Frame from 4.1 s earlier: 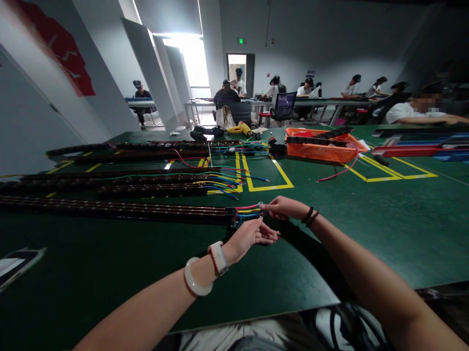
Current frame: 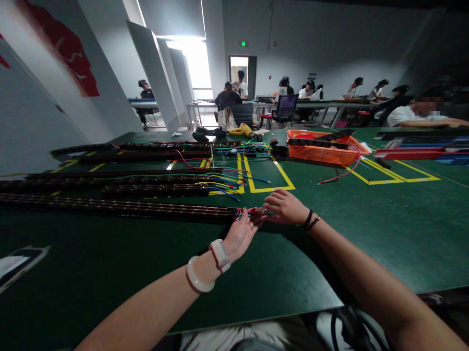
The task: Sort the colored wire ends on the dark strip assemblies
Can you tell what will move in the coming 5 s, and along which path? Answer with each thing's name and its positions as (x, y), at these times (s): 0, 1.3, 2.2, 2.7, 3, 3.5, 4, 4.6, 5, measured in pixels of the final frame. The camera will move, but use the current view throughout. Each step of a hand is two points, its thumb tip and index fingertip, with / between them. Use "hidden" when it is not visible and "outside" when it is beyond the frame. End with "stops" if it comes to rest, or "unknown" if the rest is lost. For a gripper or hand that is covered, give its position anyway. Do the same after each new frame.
dark strip assembly with red, yellow and blue wire ends: (125, 208) (125, 208) (125, 208) (125, 208) (125, 208) (125, 208) (125, 208) (88, 205) (96, 201)
left hand: (247, 208)/(257, 210) (246, 208)/(259, 209) (247, 209)/(261, 213) (247, 209)/(261, 213) (247, 209)/(260, 210) (270, 222)/(276, 234) (280, 230)/(283, 245) (184, 214)/(189, 214) (133, 201)/(123, 198)
right hand: (264, 218)/(263, 209) (260, 203)/(263, 207) (257, 203)/(261, 207) (262, 203)/(271, 212) (262, 217)/(270, 226) (257, 215)/(269, 223) (250, 210)/(254, 200) (223, 209)/(228, 202) (225, 200)/(228, 193)

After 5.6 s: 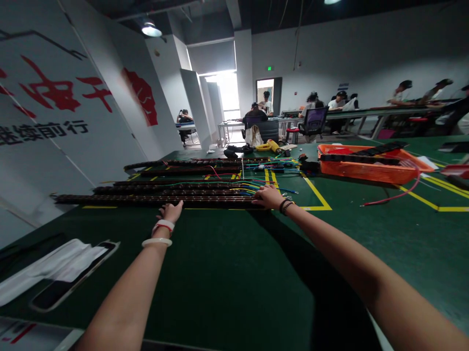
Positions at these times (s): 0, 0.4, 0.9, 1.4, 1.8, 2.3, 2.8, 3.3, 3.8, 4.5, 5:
dark strip assembly with white zip tie and long blue wire: (193, 170) (193, 170) (193, 170) (189, 169) (185, 168) (175, 187) (153, 207) (151, 225) (151, 233) (158, 230) (158, 226)
left hand: (181, 201)/(170, 204) (181, 203)/(169, 204) (181, 203)/(170, 204) (181, 203)/(170, 204) (170, 199)/(161, 196) (161, 184)/(179, 177) (143, 203)/(161, 195) (144, 224)/(162, 218) (206, 257)/(220, 251) (298, 254)/(310, 273) (288, 255)/(297, 270)
right hand: (253, 199)/(256, 195) (258, 183)/(260, 177) (256, 182)/(261, 182) unknown

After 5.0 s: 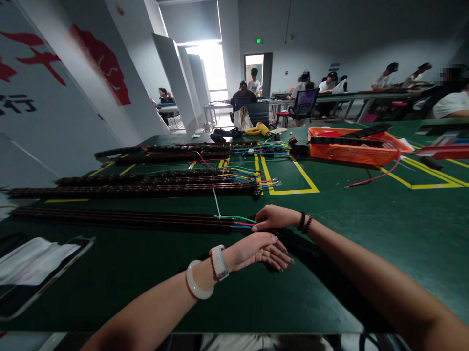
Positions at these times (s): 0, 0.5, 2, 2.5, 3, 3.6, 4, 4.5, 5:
left hand: (277, 238)/(286, 252) (264, 225)/(277, 231) (251, 216)/(260, 223) (254, 217)/(263, 221) (252, 219)/(261, 224) (252, 216)/(261, 220) (252, 217)/(261, 222) (253, 218)/(260, 224) (268, 226)/(274, 236)
right hand: (253, 229)/(261, 230) (257, 224)/(260, 227) (267, 228)/(268, 232) (266, 213)/(271, 212) (265, 230)/(271, 231) (263, 212)/(271, 216) (262, 219)/(273, 222) (266, 237)/(269, 235) (270, 227)/(273, 233)

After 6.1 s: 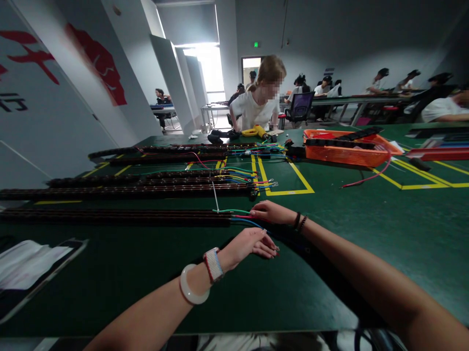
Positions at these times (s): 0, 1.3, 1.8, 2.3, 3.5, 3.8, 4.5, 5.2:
left hand: (269, 229)/(274, 245) (249, 217)/(258, 219) (247, 217)/(251, 217) (247, 215)/(252, 218) (247, 215)/(255, 219) (248, 215)/(257, 218) (247, 217)/(256, 222) (250, 215)/(261, 225)
right hand: (250, 214)/(252, 217) (249, 221)/(257, 223) (251, 221)/(252, 222) (257, 225)/(266, 223) (256, 222)/(267, 224) (258, 215)/(267, 216) (256, 217)/(270, 218) (269, 228)/(272, 230)

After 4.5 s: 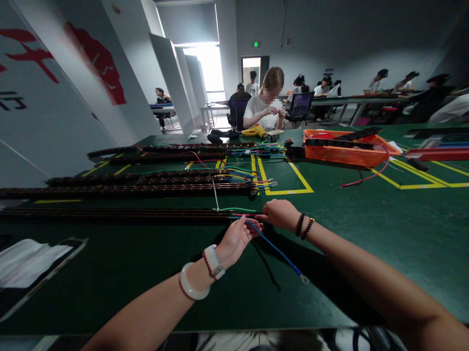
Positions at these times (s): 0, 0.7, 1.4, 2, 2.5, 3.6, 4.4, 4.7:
left hand: (247, 216)/(256, 220) (250, 214)/(261, 224) (265, 225)/(268, 245) (264, 223)/(267, 247) (264, 223)/(267, 246) (249, 214)/(257, 216) (247, 214)/(253, 216) (247, 213)/(253, 218)
right hand: (256, 216)/(269, 217) (269, 227)/(271, 229) (268, 228)/(274, 229) (265, 202)/(264, 205) (253, 210)/(249, 212) (249, 219)/(253, 220) (256, 218)/(266, 217) (261, 223)/(267, 223)

